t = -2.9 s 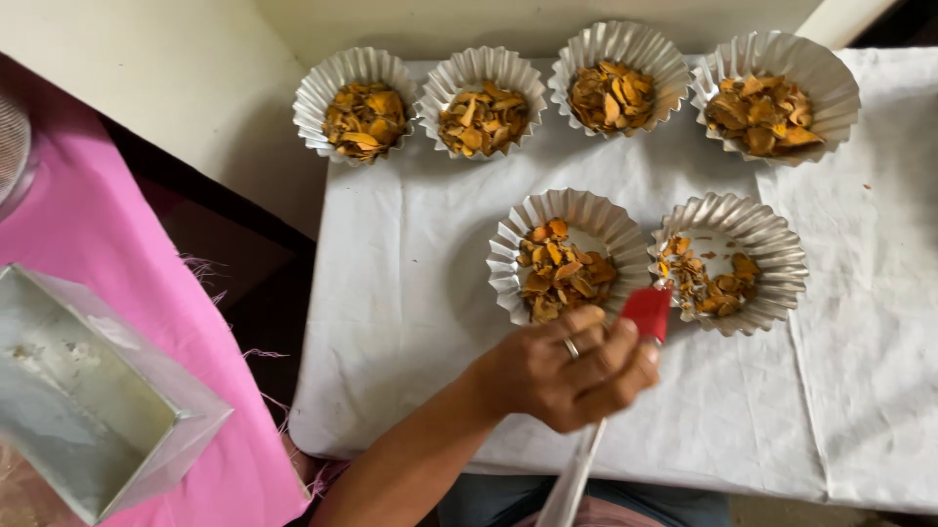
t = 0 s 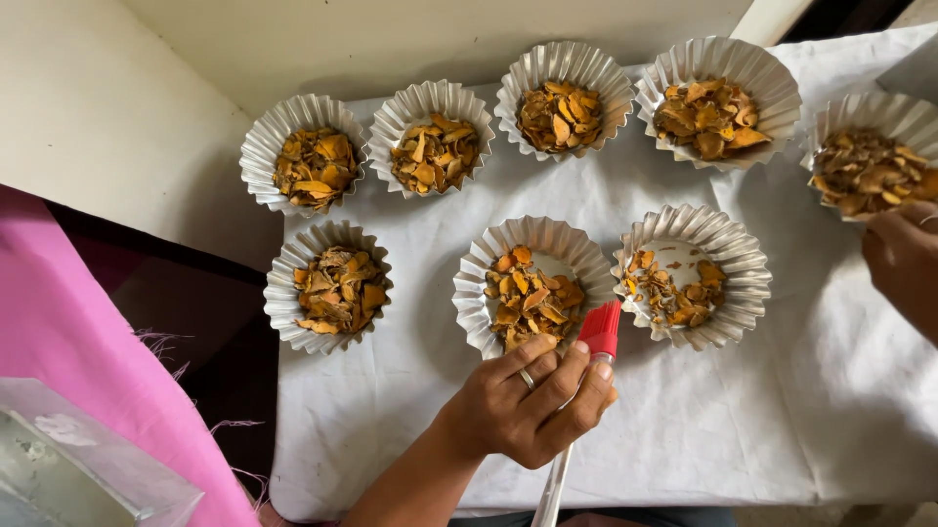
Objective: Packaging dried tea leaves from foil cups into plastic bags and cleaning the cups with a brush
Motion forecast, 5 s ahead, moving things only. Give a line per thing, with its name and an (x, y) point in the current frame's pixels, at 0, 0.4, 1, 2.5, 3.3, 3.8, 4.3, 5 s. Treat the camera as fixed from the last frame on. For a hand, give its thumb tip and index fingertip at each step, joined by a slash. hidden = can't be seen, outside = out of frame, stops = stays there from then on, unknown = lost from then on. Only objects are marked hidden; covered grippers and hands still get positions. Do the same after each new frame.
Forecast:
red silicone brush with clear handle: (576, 410) (520, 400) (451, 364) (421, 370) (423, 354) (423, 357) (455, 371) (415, 358)
fluted metal cup of brown dried pieces: (876, 157) (813, 170) stops
left hand: (616, 386)/(603, 372) (571, 352)/(558, 332) (504, 298)/(497, 280) (470, 311)/(463, 292) (470, 299)/(463, 280) (473, 303)/(467, 285) (500, 326)/(498, 306) (461, 306)/(450, 284)

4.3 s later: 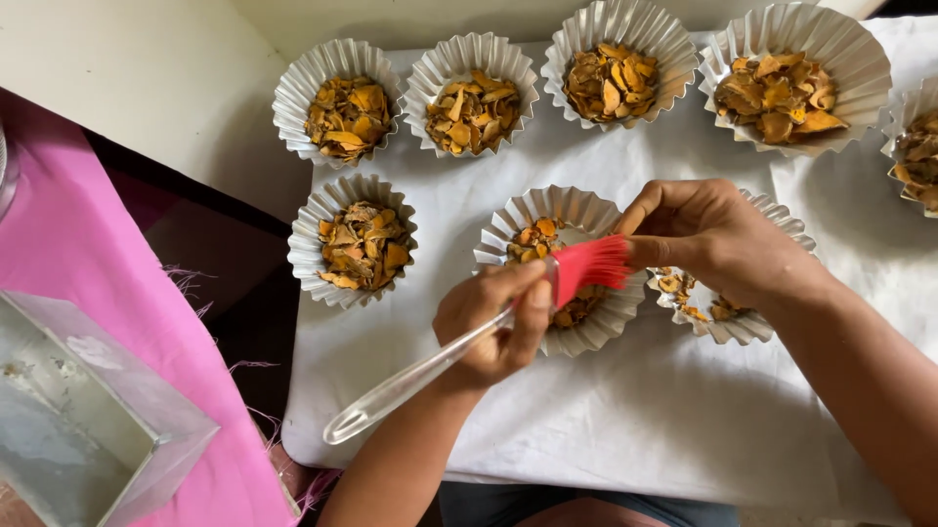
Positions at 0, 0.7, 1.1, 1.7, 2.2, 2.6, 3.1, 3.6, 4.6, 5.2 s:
red silicone brush with clear handle: (484, 334) (444, 317) (444, 319) (450, 316) (452, 342) (442, 325) (433, 316) (438, 314) (424, 327) (432, 319)
left hand: (534, 294)/(534, 273) (496, 269)/(486, 245) (498, 268)/(490, 247) (508, 268)/(499, 248) (503, 298)/(500, 278) (497, 271)/(493, 253) (486, 258)/(478, 239) (494, 258)/(488, 240) (477, 273)/(470, 253) (487, 262)/(480, 246)
right hand: (626, 250)/(623, 243) (701, 249)/(687, 219) (685, 274)/(705, 254) (690, 252)/(701, 268) (603, 264)/(590, 259) (595, 259)/(576, 241) (692, 292)/(667, 241) (698, 262)/(694, 276) (591, 281)/(561, 246) (719, 307)/(720, 259)

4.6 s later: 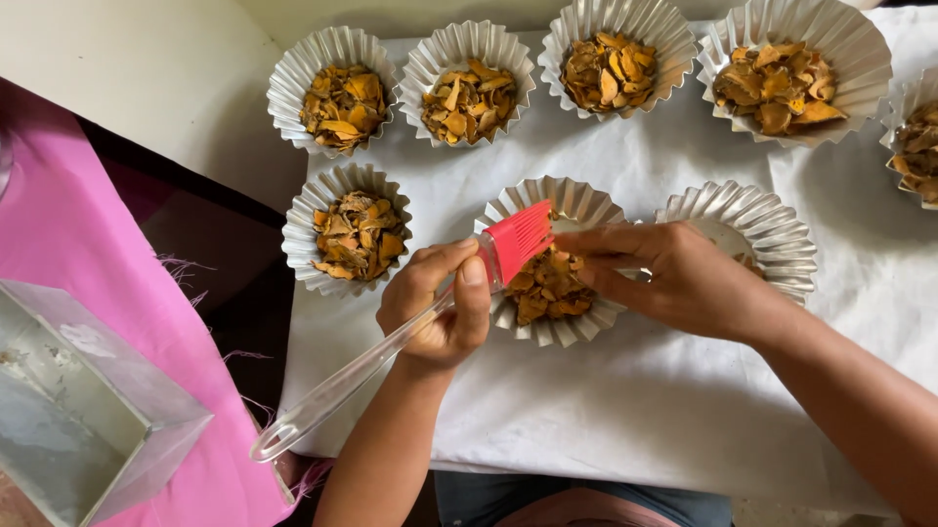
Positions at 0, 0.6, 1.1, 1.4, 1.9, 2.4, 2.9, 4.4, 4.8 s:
red silicone brush with clear handle: (418, 322) (426, 314) (425, 317) (425, 317) (428, 319) (466, 324) (420, 309) (408, 297) (417, 303)
left hand: (471, 268)/(464, 248) (481, 256)/(474, 240) (482, 257)/(476, 240) (483, 258)/(476, 240) (489, 262)/(482, 244) (521, 285)/(524, 271) (483, 251)/(479, 236) (468, 243)/(460, 221) (482, 249)/(476, 226)
right hand: (587, 276)/(557, 241) (716, 303)/(717, 254) (706, 248)/(701, 257) (695, 281)/(689, 247) (694, 261)/(703, 277) (595, 261)/(590, 253) (642, 245)/(631, 231) (600, 264)/(580, 234) (743, 308)/(738, 277)

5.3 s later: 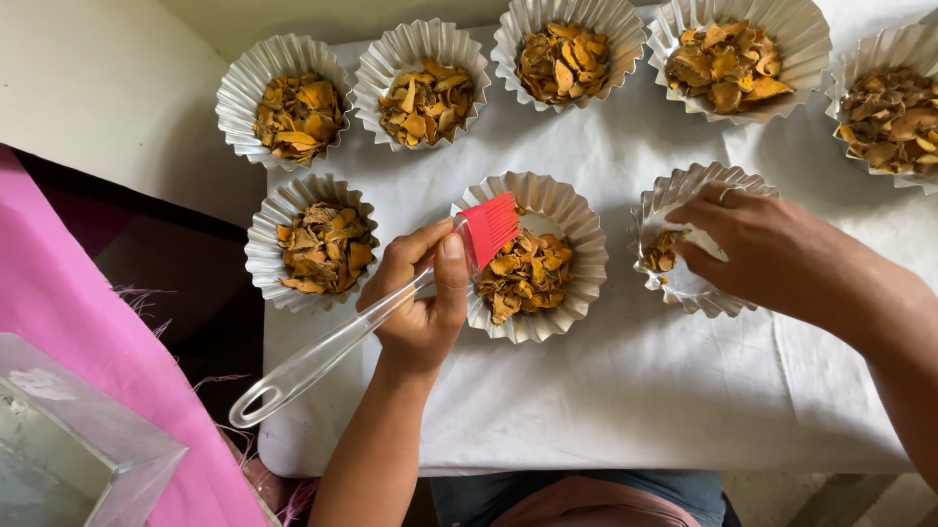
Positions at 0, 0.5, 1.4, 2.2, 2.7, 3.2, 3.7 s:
fluted metal cup with few dried pieces: (706, 240) (706, 240) (706, 240) (706, 240) (706, 240) (707, 232) (714, 210)
left hand: (450, 247)/(443, 225) (453, 245)/(447, 225) (458, 272)/(460, 260) (436, 246)/(431, 230) (441, 247)/(437, 231) stops
right hand: (675, 254)/(656, 231) (660, 274)/(640, 258) (549, 241)/(547, 232) (606, 231)/(599, 220) (660, 249)/(671, 257) (755, 203)/(751, 160) (761, 166)/(736, 135)

